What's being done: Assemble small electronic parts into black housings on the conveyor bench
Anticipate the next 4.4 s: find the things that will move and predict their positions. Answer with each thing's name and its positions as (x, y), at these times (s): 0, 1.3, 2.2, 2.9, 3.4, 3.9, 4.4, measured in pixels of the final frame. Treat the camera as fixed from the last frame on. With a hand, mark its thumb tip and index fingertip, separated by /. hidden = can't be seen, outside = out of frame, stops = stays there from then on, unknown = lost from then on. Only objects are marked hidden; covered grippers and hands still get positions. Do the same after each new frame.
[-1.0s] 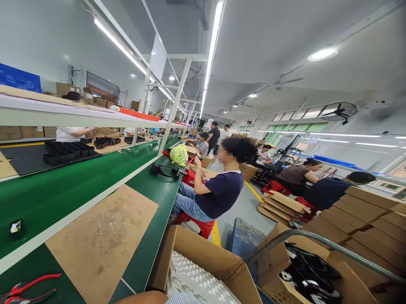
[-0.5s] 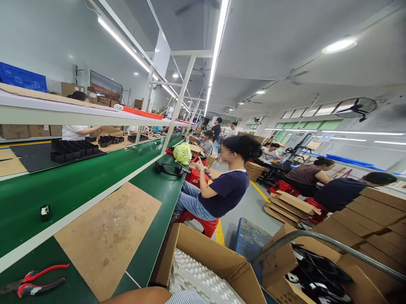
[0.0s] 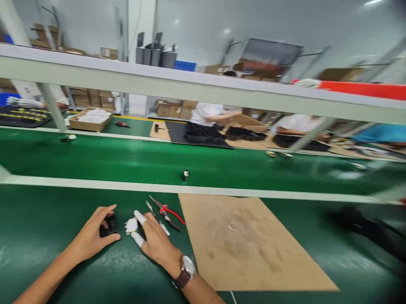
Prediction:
black plastic housing: (109, 225) (109, 234) (118, 236) (119, 233) (119, 234) (120, 237) (123, 232)
white-topped circuit module: (131, 225) (119, 235) (124, 235) (127, 233) (126, 234) (124, 233) (125, 230)
left hand: (117, 232)/(116, 207) (127, 252)/(123, 223) (125, 238)/(127, 220) (125, 238)/(127, 220) (126, 239)/(130, 221) (129, 243)/(132, 225) (122, 238)/(127, 234)
right hand: (137, 231)/(135, 212) (134, 240)/(131, 223) (133, 241)/(129, 223) (134, 240)/(130, 221) (133, 241)/(128, 225) (130, 242)/(123, 233) (137, 238)/(125, 226)

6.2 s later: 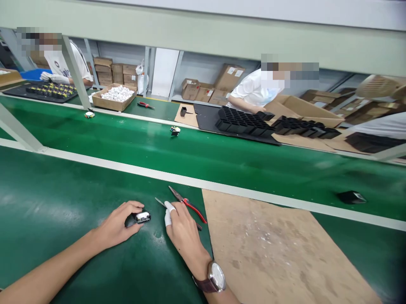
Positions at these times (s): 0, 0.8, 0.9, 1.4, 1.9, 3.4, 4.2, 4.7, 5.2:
black plastic housing: (140, 218) (138, 211) (138, 212) (138, 212) (141, 216) (139, 220) (143, 217) (142, 219) (134, 200)
metal tweezers: (162, 204) (153, 212) (153, 212) (152, 215) (153, 217) (168, 213) (168, 213) (168, 213) (161, 203)
left hand: (140, 220)/(142, 212) (134, 214)/(137, 209) (135, 214)/(138, 209) (138, 215)/(137, 209) (140, 219)/(140, 212) (140, 225)/(141, 216) (139, 225)/(144, 225) (140, 224)/(143, 225) (129, 196)/(128, 198)
right hand: (174, 213)/(164, 205) (168, 226)/(160, 228) (168, 227)/(160, 228) (166, 227)/(159, 230) (165, 229)/(158, 236) (154, 226)/(147, 216) (156, 226)/(147, 218) (153, 224)/(148, 209) (174, 218)/(164, 209)

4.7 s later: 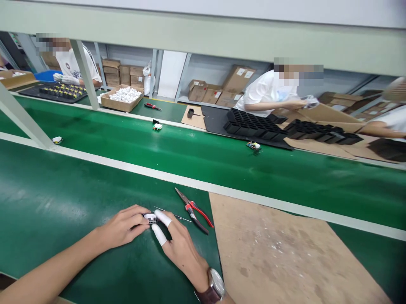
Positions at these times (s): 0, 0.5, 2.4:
black plastic housing: (149, 219) (141, 199) (155, 158)
white-topped circuit module: (150, 217) hidden (155, 155)
metal tweezers: (174, 215) (168, 204) (184, 210)
white-topped circuit module: (58, 140) (58, 140) (94, 149)
left hand: (147, 224)/(150, 225) (137, 195)/(135, 197) (98, 149)/(88, 142)
right hand: (159, 225)/(155, 210) (180, 220)/(170, 211) (158, 225)/(157, 219)

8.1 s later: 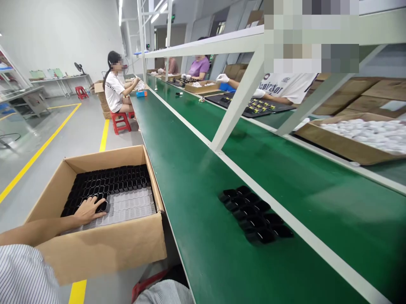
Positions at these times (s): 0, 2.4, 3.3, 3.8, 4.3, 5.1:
bunch of black plastic housings: (255, 215) (239, 214) (231, 214) (230, 211) (231, 211) (228, 205)
left hand: (105, 211)/(105, 200) (243, 288)/(289, 259) (258, 264)/(263, 247) (258, 264)/(255, 245) (249, 264)/(242, 211) (256, 263)/(254, 207)

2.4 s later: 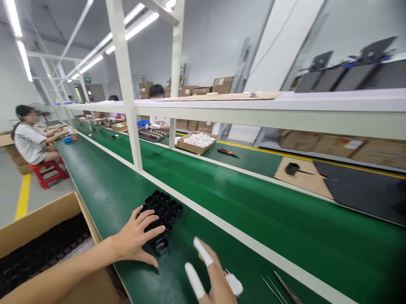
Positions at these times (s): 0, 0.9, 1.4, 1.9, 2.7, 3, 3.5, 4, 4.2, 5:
bunch of black plastic housings: (161, 215) (159, 218) (157, 217) (159, 217) (155, 212) (153, 213) (152, 215) (149, 210) stops
black plastic housing: hidden hidden hidden hidden hidden hidden hidden (162, 238) (197, 258) (216, 257)
left hand: (156, 269)/(165, 227) (161, 243)/(160, 229) (161, 243)/(155, 230) (161, 248)/(146, 211) (164, 244)/(147, 205) (149, 198)/(151, 189) (157, 193)/(158, 192) (165, 251)/(163, 252) (196, 271)/(194, 272) (223, 274)/(218, 242)

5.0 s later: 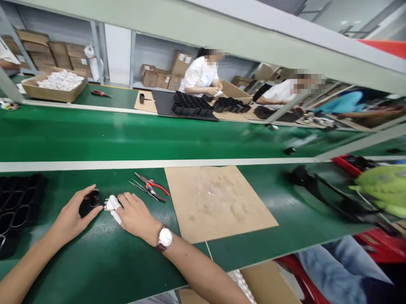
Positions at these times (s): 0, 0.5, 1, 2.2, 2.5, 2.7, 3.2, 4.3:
white-topped circuit module: (110, 204) (112, 203) (113, 205) (101, 218) (100, 218) (100, 216) (101, 215) (104, 215)
black plastic housing: (94, 199) (95, 199) (97, 202) (93, 219) (94, 219) (95, 218) (96, 216) (100, 217)
left hand: (101, 206)/(95, 185) (104, 205)/(96, 185) (101, 208)/(95, 187) (104, 220)/(103, 203) (104, 219)/(103, 204) (104, 219)/(104, 203) (105, 219)/(106, 201) (111, 219)/(114, 204)
right hand: (115, 212)/(115, 205) (114, 211)/(115, 195) (122, 209)/(112, 197) (113, 223)/(104, 213) (112, 223)/(102, 211) (111, 222)/(100, 209) (111, 220)/(102, 205) (107, 224)/(103, 212)

